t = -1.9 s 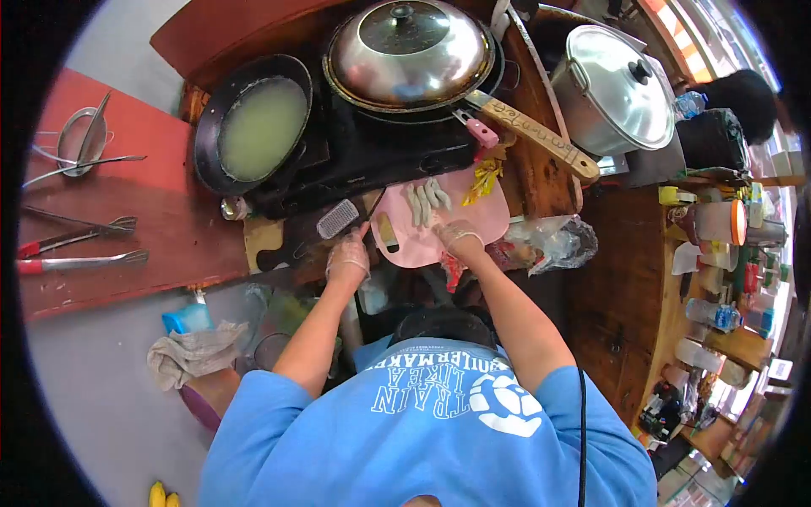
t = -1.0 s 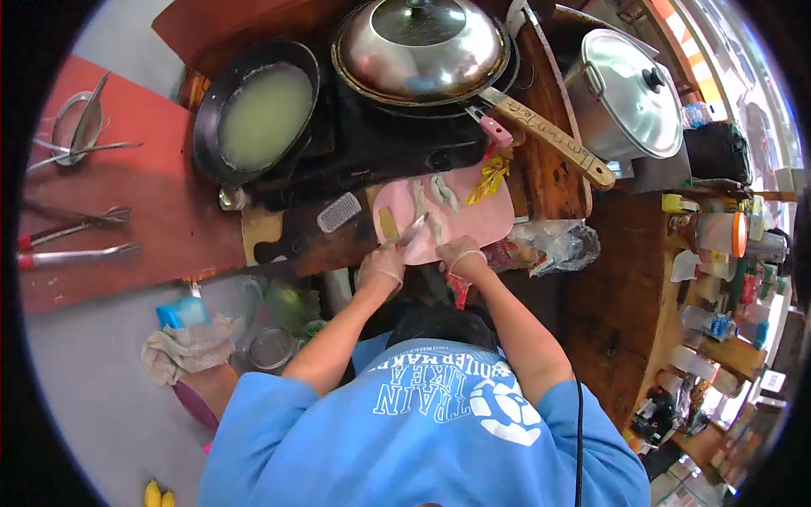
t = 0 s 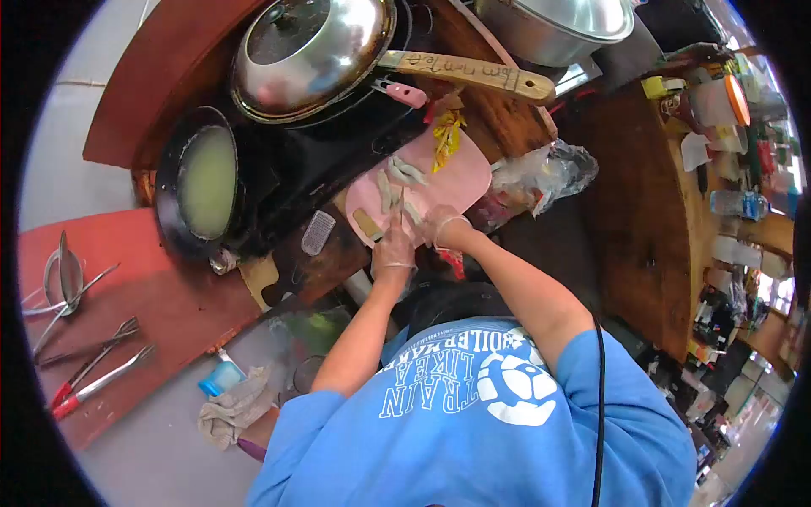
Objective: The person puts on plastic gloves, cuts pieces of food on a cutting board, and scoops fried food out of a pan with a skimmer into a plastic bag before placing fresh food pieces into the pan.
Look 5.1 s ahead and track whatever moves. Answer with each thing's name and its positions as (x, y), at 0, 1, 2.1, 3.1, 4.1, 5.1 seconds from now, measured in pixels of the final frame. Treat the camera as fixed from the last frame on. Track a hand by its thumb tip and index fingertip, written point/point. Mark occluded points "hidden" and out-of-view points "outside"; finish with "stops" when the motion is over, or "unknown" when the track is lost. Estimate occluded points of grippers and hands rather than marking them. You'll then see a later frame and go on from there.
kitchen knife with red and blue handle: (400, 218) (406, 228) (402, 222) (419, 222) (407, 215) (427, 206)
red food wrapper: (451, 261) (470, 236) (459, 253) (457, 250) (460, 227) (451, 256)
pale grey food strip: (413, 213) (400, 200) hidden hidden hidden hidden
pale grey food strip: (398, 172) (398, 172) (421, 209) (423, 209) hidden hidden
pale grey food strip: (411, 170) (411, 170) (411, 170) (411, 170) (408, 184) (421, 200)
left hand: (404, 239)/(398, 209) (405, 246)/(402, 220) (407, 244)/(400, 213) (422, 240)/(418, 219) (412, 233)/(402, 212) (430, 223)/(424, 204)
right hand: (425, 232)/(424, 222) (437, 212)/(440, 195) (441, 238)/(436, 231) (440, 231)/(436, 224) (439, 197)/(438, 192) (442, 216)/(440, 210)

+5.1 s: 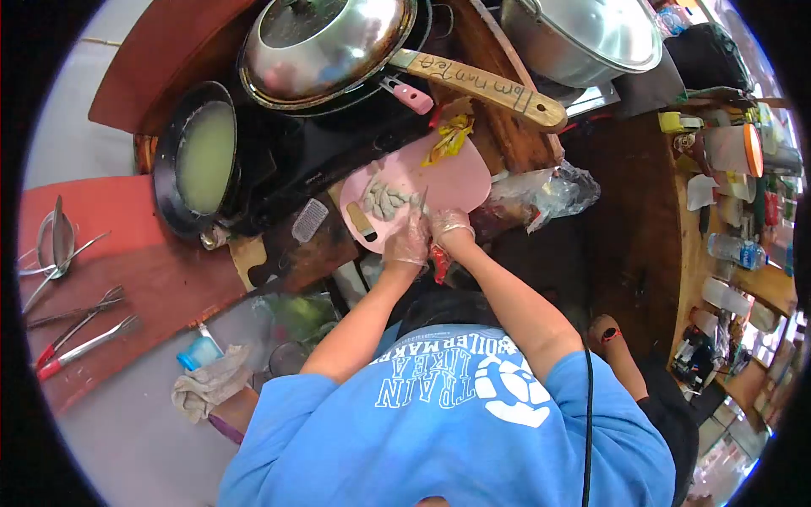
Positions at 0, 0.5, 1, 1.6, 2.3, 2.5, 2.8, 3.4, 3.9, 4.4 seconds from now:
kitchen knife with red and blue handle: (421, 210) (423, 213) (428, 227) (420, 211) hidden hidden hidden (363, 240) (296, 247) (293, 261)
red food wrapper: (438, 262) (458, 250) (449, 221) (438, 219) (443, 263) (444, 255) (450, 252) (463, 239) (457, 234) (461, 336)
left hand: (422, 227)/(418, 207) (414, 229)/(416, 210) (414, 246)/(415, 231) (414, 231)/(412, 210) (424, 225)/(417, 201) (422, 225)/(417, 197) (431, 225)/(428, 202) (360, 248)/(358, 234) (294, 262)/(289, 251) outside
right hand: (435, 221)/(435, 214) (440, 219)/(443, 216) (410, 186)/(416, 180) (413, 179)/(423, 180) (432, 225)/(440, 224) (429, 237)/(429, 225) (440, 237)/(439, 227) (449, 213)/(453, 207) (444, 191)/(446, 193) (432, 315)/(431, 308)

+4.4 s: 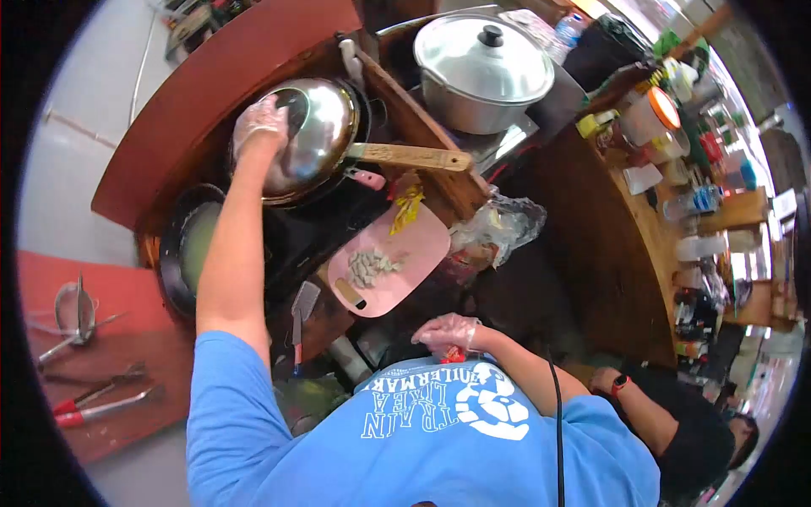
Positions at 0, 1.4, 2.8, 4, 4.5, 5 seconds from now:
domed steel wok lid with glass centre: (298, 133) (198, 247) (191, 252) stops
wire spider skimmer with wooden handle: (362, 152) (362, 152) (326, 143) (333, 126) (331, 130) (348, 128)
metal spatula with pink handle: (360, 176) (360, 176) (213, 198) (273, 206) stops
flat fine-mesh skimmer with metal handle: (80, 307) (80, 307) (80, 307) (80, 307) (85, 292) (81, 275)
left hand: (282, 108)/(271, 98) (166, 237)/(156, 235) (211, 248)/(210, 251) (72, 319)/(80, 325) unknown
right hand: (424, 342)/(422, 340) (481, 236)/(484, 235) (371, 180)/(363, 191) (373, 225)/(374, 217) (372, 233)/(373, 220) (384, 236)/(385, 222)

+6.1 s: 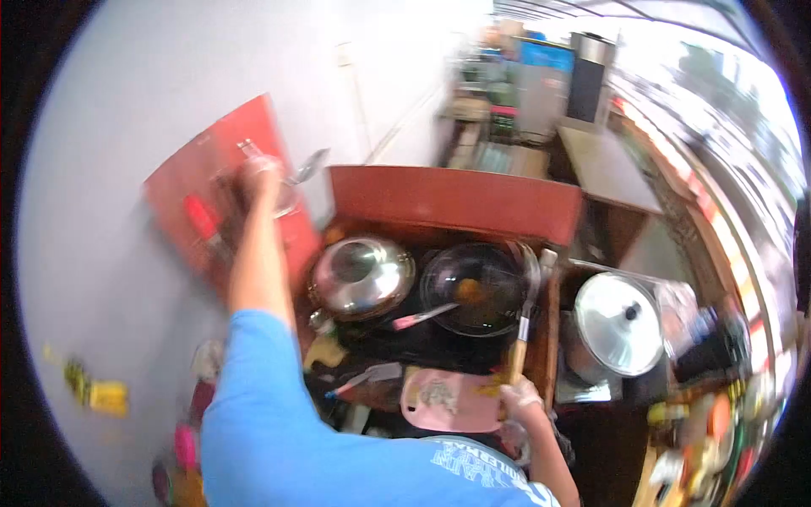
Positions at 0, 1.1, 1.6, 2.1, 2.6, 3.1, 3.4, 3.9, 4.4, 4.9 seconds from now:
wire spider skimmer with wooden handle: (525, 323) (513, 323) (455, 319) (444, 313) (469, 317) (497, 308) (497, 309) (504, 309) stops
metal spatula with pink handle: (431, 313) (431, 313) (431, 313) (437, 311) (464, 324) (499, 302) stops
flat fine-mesh skimmer with metal handle: (309, 166) (306, 178) (347, 301) (341, 325) (432, 281) (467, 261) (479, 307) (476, 309) (477, 282) (489, 316)
left hand: (269, 159)/(267, 168) (271, 157)/(262, 167) (324, 256)/(317, 260) (318, 268)/(319, 279) (409, 253)/(403, 249) (462, 272)/(460, 273) (457, 296)/(457, 296) (446, 288)/(453, 284) (469, 285)/(466, 287) (457, 296)/(459, 294)
right hand: (502, 389)/(503, 382) (502, 388)/(497, 381) (412, 357)/(411, 353) (428, 324)/(419, 322) (458, 340)/(460, 347) (472, 343)/(472, 351) (477, 345)/(476, 350) (482, 350)/(481, 348) stops

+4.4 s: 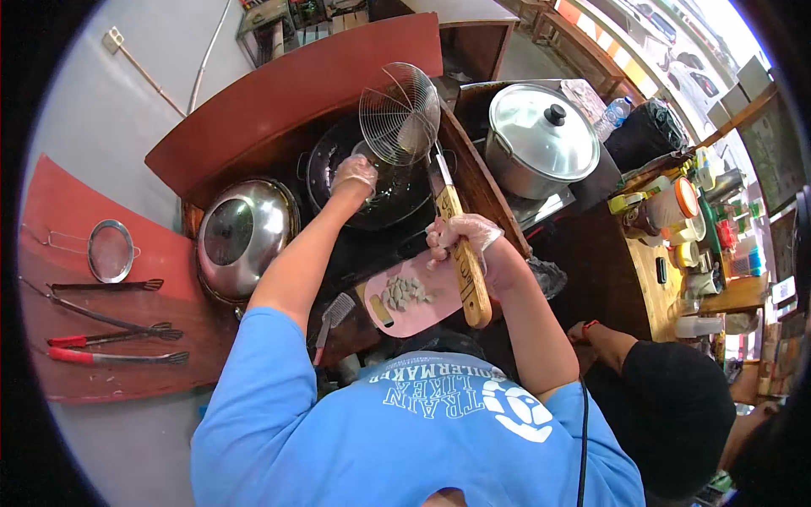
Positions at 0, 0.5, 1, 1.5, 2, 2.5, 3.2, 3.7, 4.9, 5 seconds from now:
wire spider skimmer with wooden handle: (438, 165) (444, 162) (447, 162) (447, 164) (452, 166) (453, 167) (456, 166) (458, 174) (422, 202) (421, 199)
metal spatula with pink handle: (427, 171) (429, 171) (434, 166) (433, 169) (440, 168) (441, 171) (444, 170) (449, 176) (411, 216) (410, 214)
flat fine-mesh skimmer with metal handle: (369, 157) (403, 186) (336, 155) (400, 186) (374, 172) (389, 160) (356, 173) (392, 187) (347, 157) (346, 155)
left hand: (365, 165)/(362, 170) (359, 185)/(360, 182) (344, 157)/(340, 161) (365, 189)/(364, 186) (334, 165)/(330, 164) (373, 170)/(370, 172) (335, 169)/(329, 169) (358, 189)/(357, 187) (299, 150)/(304, 159) (297, 149)/(302, 159)
right hand: (445, 233)/(440, 234) (450, 234)/(446, 230) (459, 239)/(445, 230) (460, 239)/(446, 230) (462, 232)/(457, 234) (466, 245)/(457, 238) (469, 244)/(460, 234) (464, 246)/(455, 242) (442, 248)/(439, 253) (437, 242)/(434, 248)

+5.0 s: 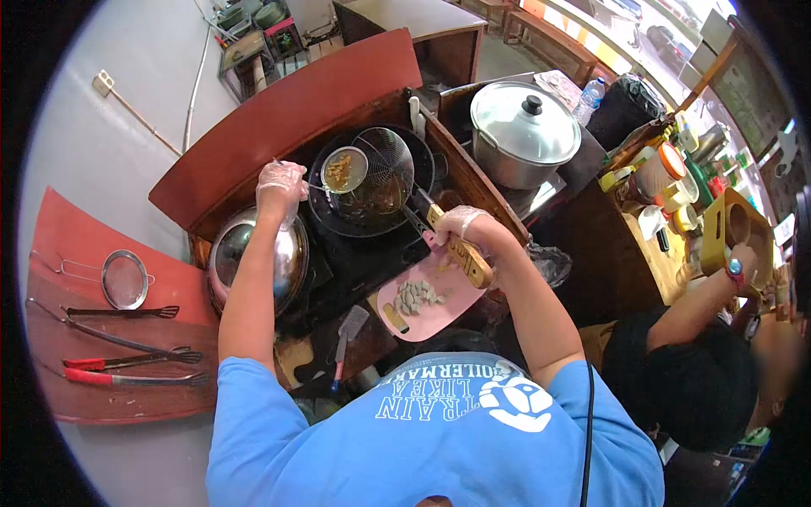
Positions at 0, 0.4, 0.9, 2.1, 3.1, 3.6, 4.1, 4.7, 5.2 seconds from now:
wire spider skimmer with wooden handle: (418, 200) (413, 184) (408, 179) (444, 180) stops
flat fine-mesh skimmer with metal handle: (343, 169) (316, 163) (317, 156) (377, 142) (386, 151) (414, 159) (593, 217) (560, 295) (561, 296)
clear plastic bag: (549, 264) (549, 264) (549, 264) (549, 264) (520, 273) (526, 274) (527, 282) (541, 287) (544, 289)
left hand: (298, 167)/(303, 176) (271, 162)/(276, 168) (279, 148)/(280, 159) (353, 152)/(347, 159) (355, 149)/(348, 164) (387, 150)/(378, 166) (567, 219)/(555, 222) (525, 265)/(531, 273) (524, 266)/(527, 267)
right hand: (439, 232)/(437, 239) (440, 232)/(448, 230) (453, 217)/(454, 209) (517, 208)/(513, 192) (560, 276)/(573, 271) (560, 296)/(562, 296) (555, 301)/(556, 304) (572, 315)/(572, 314) (576, 317)/(577, 316)

